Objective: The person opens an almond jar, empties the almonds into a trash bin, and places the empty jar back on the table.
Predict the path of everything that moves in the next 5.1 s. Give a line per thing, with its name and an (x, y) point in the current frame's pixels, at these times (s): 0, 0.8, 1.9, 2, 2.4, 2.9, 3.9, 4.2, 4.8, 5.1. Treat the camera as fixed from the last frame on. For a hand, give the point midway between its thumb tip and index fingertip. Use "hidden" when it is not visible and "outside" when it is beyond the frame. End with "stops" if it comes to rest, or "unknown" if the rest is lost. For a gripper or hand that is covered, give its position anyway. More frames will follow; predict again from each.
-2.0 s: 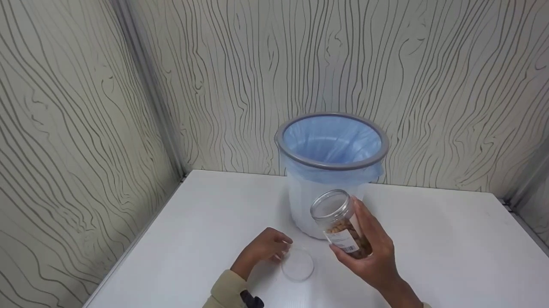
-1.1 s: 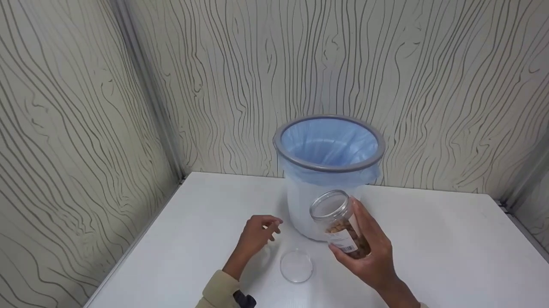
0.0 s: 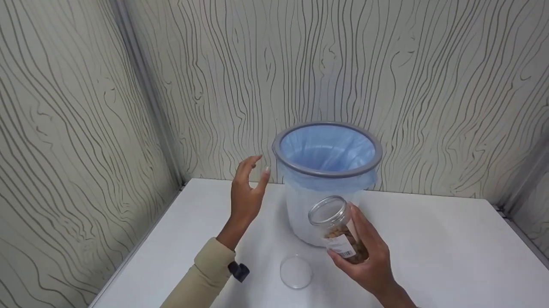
clear plastic jar with white label: (338, 230) (338, 231) (337, 231) (337, 230) (336, 232) (337, 232) (345, 226) (347, 225) (349, 220) (350, 219)
bunch of brown almonds: (347, 244) (346, 244) (346, 244) (347, 244) (345, 245) (346, 245) (355, 240) (356, 239) (359, 235) (360, 233)
left hand: (273, 170) (283, 151) (294, 149) stops
right hand: (347, 238) (346, 238) (347, 239) (346, 239) (345, 240) (346, 239) (354, 232) (355, 231) (357, 228) (359, 226)

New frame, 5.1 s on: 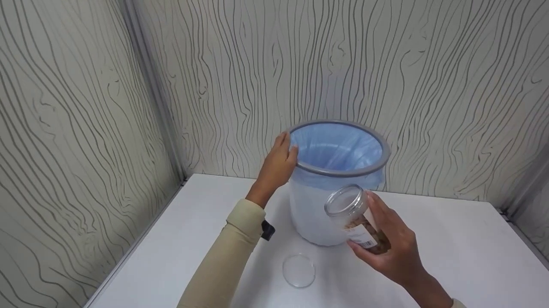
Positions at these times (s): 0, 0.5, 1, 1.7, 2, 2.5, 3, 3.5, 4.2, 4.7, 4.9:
clear plastic jar with white label: (357, 220) (360, 216) (362, 212) (364, 207) (364, 207) (365, 205) (367, 200) (366, 195) (368, 191) (368, 187) (370, 184)
bunch of brown almonds: (367, 234) (371, 231) (373, 227) (376, 223) (376, 222) (378, 220) (379, 215) (380, 210) (381, 206) (383, 203) (385, 200)
right hand: (366, 227) (369, 223) (370, 220) (373, 216) (373, 214) (374, 213) (376, 208) (375, 204) (375, 199) (376, 196) (378, 193)

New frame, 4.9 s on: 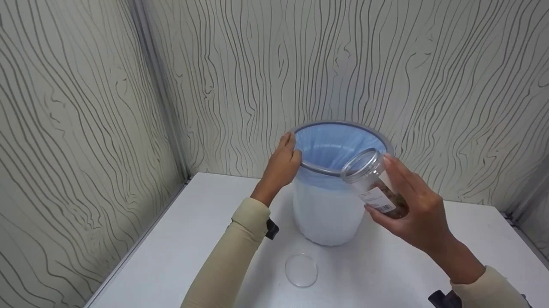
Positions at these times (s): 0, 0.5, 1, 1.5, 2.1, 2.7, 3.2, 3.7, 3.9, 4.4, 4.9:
clear plastic jar with white label: (375, 184) (378, 181) (380, 176) (383, 171) (387, 167) (387, 165) (388, 162) (390, 157) (391, 154) (391, 151) (390, 148)
bunch of brown almonds: (389, 200) (393, 197) (397, 193) (400, 188) (403, 183) (403, 181) (403, 176) (404, 170) (403, 168) (402, 164) (399, 159)
right hand: (382, 193) (385, 189) (389, 185) (391, 181) (397, 177) (398, 177) (400, 172) (402, 166) (403, 164) (403, 162) (401, 158)

